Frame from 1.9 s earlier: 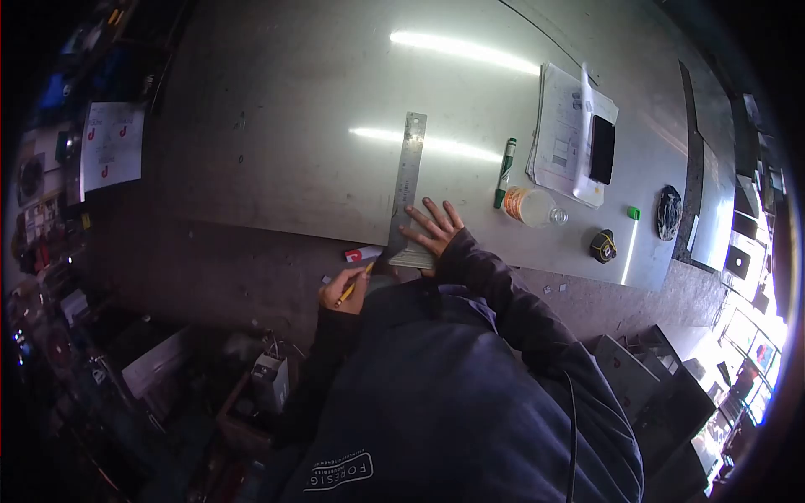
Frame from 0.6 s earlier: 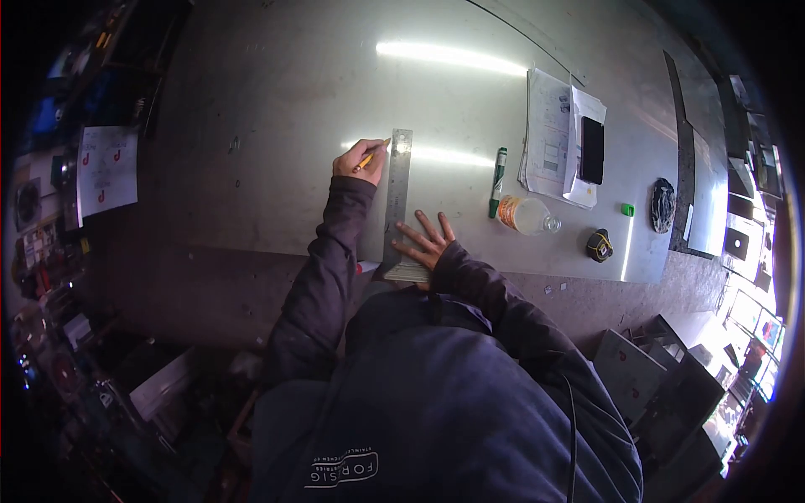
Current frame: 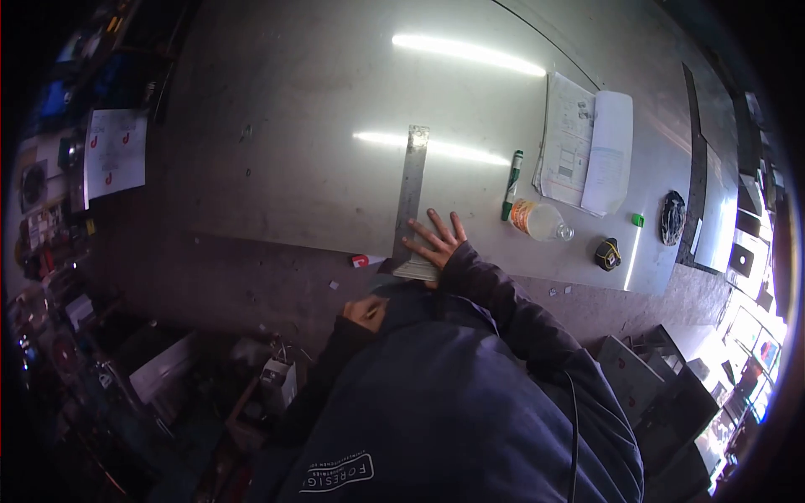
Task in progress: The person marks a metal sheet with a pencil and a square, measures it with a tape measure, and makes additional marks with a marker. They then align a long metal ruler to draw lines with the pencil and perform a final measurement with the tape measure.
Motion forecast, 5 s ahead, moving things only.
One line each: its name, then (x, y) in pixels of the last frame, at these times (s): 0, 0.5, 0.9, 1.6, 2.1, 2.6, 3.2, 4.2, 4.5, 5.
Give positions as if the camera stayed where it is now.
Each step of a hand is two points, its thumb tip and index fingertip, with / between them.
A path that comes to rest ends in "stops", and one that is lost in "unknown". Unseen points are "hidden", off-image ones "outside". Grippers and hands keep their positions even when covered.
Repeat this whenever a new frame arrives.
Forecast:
yellow pencil: (372, 311) (353, 231) (380, 155) (331, 349) (332, 334) (353, 328) (374, 326) (347, 248) (339, 223) (242, 176)
metal try square: (406, 203) (404, 202) (405, 201) (409, 200) (460, 134) stops
black and yellow tape measure: (608, 254) (608, 254) (608, 254) (608, 254) (608, 254) (608, 254) (621, 230) (378, 234) (380, 266) (444, 212)
left hand: (383, 302)/(382, 297) (365, 220)/(363, 214) (394, 142)/(390, 140) (338, 339)/(338, 335) (335, 322)/(347, 325) (369, 319)/(367, 320) (395, 313)/(391, 313) (375, 248)/(382, 221) (354, 253)/(348, 238) (251, 188)/(252, 184)

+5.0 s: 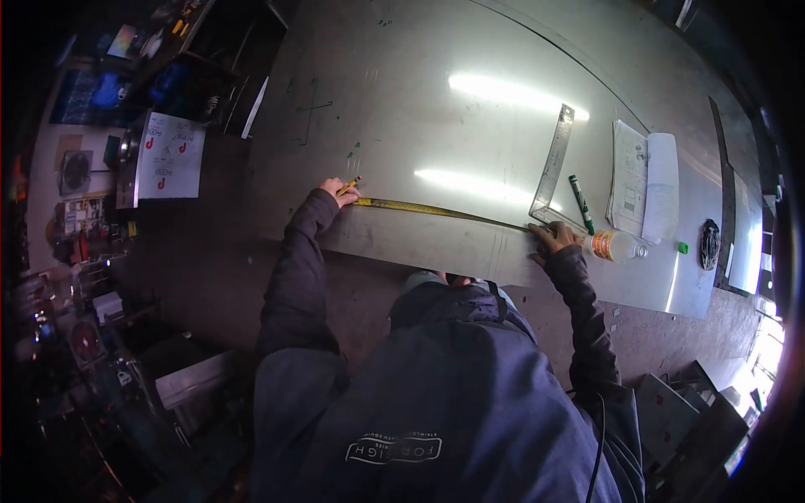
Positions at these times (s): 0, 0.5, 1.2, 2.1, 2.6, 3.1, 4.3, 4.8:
yellow pencil: (348, 186) (354, 196) (348, 195) (397, 191) (374, 199) (387, 320) (351, 272) (319, 263)
metal try square: (552, 166) (552, 166) (552, 166) (552, 166) (552, 166) (551, 167) (387, 209) (381, 208)
black and yellow tape measure: (543, 234) (549, 239) (549, 240) (523, 241) (542, 237) stops
left hand: (358, 199)/(356, 196) (364, 205)/(362, 200) (362, 206)/(360, 199) (413, 200)/(409, 192) (389, 189)/(399, 198) (388, 304)/(401, 302) (360, 268)/(372, 273) (328, 252)/(331, 249)
right hand: (537, 259)/(534, 227) (541, 260)/(542, 232) (542, 259)/(544, 232) (514, 261)/(532, 206) (603, 203)/(613, 180) (562, 227)/(550, 201) (392, 283)/(367, 247) (384, 289)/(366, 243)

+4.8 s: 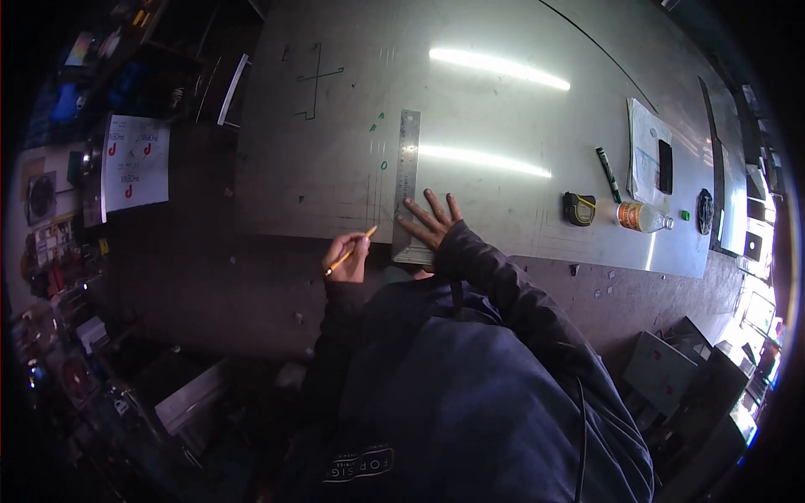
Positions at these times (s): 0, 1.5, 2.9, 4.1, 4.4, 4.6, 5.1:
yellow pencil: (350, 251) (369, 297) (373, 176) (361, 300) (366, 301) (377, 287) (362, 274)
metal try square: (406, 182) (405, 183) (397, 184) (622, 90) stops
left hand: (361, 237)/(362, 234) (379, 291)/(376, 292) (385, 168)/(379, 170) (369, 311)/(360, 303) (373, 306)/(370, 301) (382, 293)/(374, 290) (378, 277)/(362, 274)
right hand: (422, 272)/(400, 223) (425, 274)/(398, 221) (420, 270)/(392, 219) (602, 179)/(605, 166) (607, 161)/(610, 148) (672, 160)/(675, 151) (643, 161)/(644, 154)

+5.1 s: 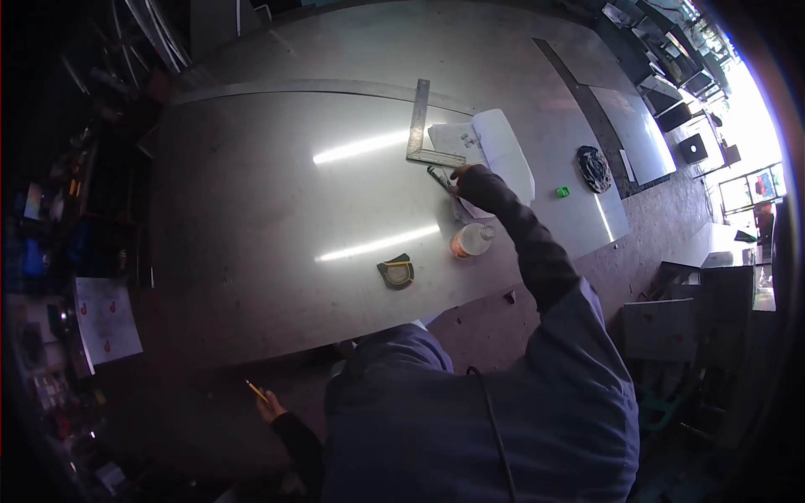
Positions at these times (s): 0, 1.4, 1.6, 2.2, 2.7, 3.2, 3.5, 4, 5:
yellow pencil: (257, 391) (272, 407) (275, 404) (272, 397) (282, 347) (268, 356) (261, 363) (249, 375) hidden
metal try square: (418, 126) (460, 82) (540, 95) (437, 176) (424, 180) stops
green and white marker: (444, 182) (478, 113) (547, 136) (475, 200) (333, 268) (253, 355) (228, 371) (225, 383) (145, 441)
left hand: (266, 391)/(260, 390) (282, 407)/(271, 406) (285, 404)/(273, 403) (280, 396)/(270, 394) (283, 369)/(282, 357) (244, 367)/(254, 365) (211, 372)/(218, 372) (213, 378)/(216, 378) (138, 432)/(145, 427)
right hand: (455, 188)/(458, 178) (479, 131)/(471, 107) (545, 148)/(539, 129) (480, 210)/(471, 194) (331, 278)/(316, 252) (256, 363)/(240, 345) (242, 369)/(235, 355) (235, 379)/(243, 382) (315, 336)/(319, 331)

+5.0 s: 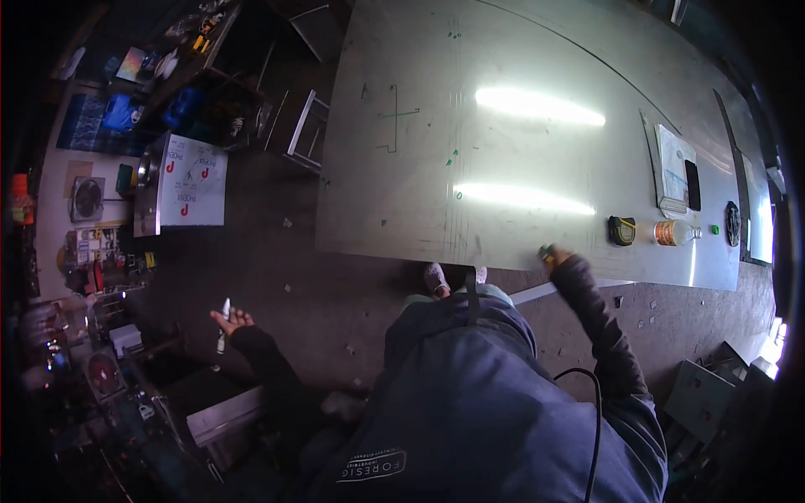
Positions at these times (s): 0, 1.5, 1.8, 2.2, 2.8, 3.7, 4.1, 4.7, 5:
green and white marker: (223, 327) (367, 152) (362, 151) (357, 165) (351, 244) (350, 252) stops
left hand: (217, 313)/(229, 308) (385, 148)/(380, 147) (379, 147)/(374, 145) (374, 165)/(370, 163) (373, 237)/(364, 236) (371, 244)/(363, 244) stops
right hand: (545, 259)/(547, 255) (515, 235)/(539, 239) (514, 233)/(539, 239) (511, 233)/(539, 239) (501, 238)/(539, 238) stops

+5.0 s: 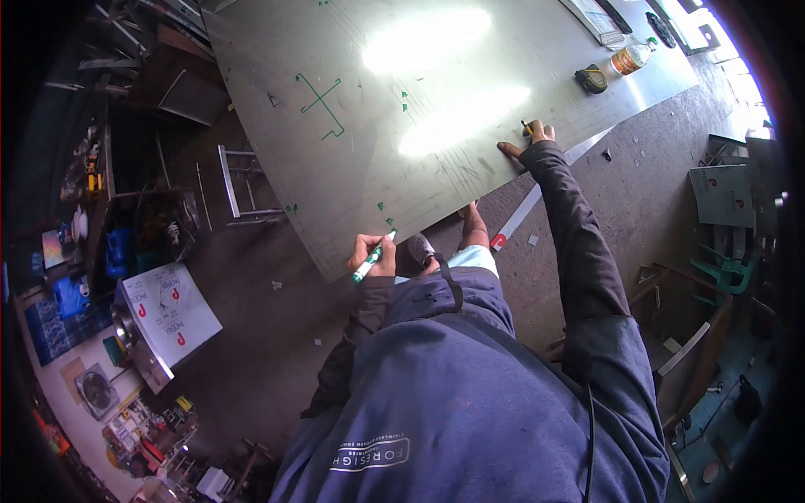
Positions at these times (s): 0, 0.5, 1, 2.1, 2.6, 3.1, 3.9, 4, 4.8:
yellow pencil: (527, 128) (527, 128) (527, 130) (600, 205) (609, 151) (606, 94) stops
green and white marker: (372, 258) (382, 251) (344, 260) (579, 200) (481, 160) (522, 159) (522, 157) (519, 159) (527, 168)
left hand: (387, 234)/(379, 241) (395, 230)/(386, 236) (356, 239)/(354, 241) (596, 176)/(589, 198) (494, 134)/(500, 148) (524, 138)/(519, 147) (520, 135)/(518, 147) (518, 137)/(517, 149) (525, 146)/(523, 156)
right hand: (500, 147)/(531, 129) (500, 148)/(531, 129) (510, 142)/(529, 126) (596, 219)/(586, 209) (607, 156)/(601, 149) (604, 94)/(604, 86) stops

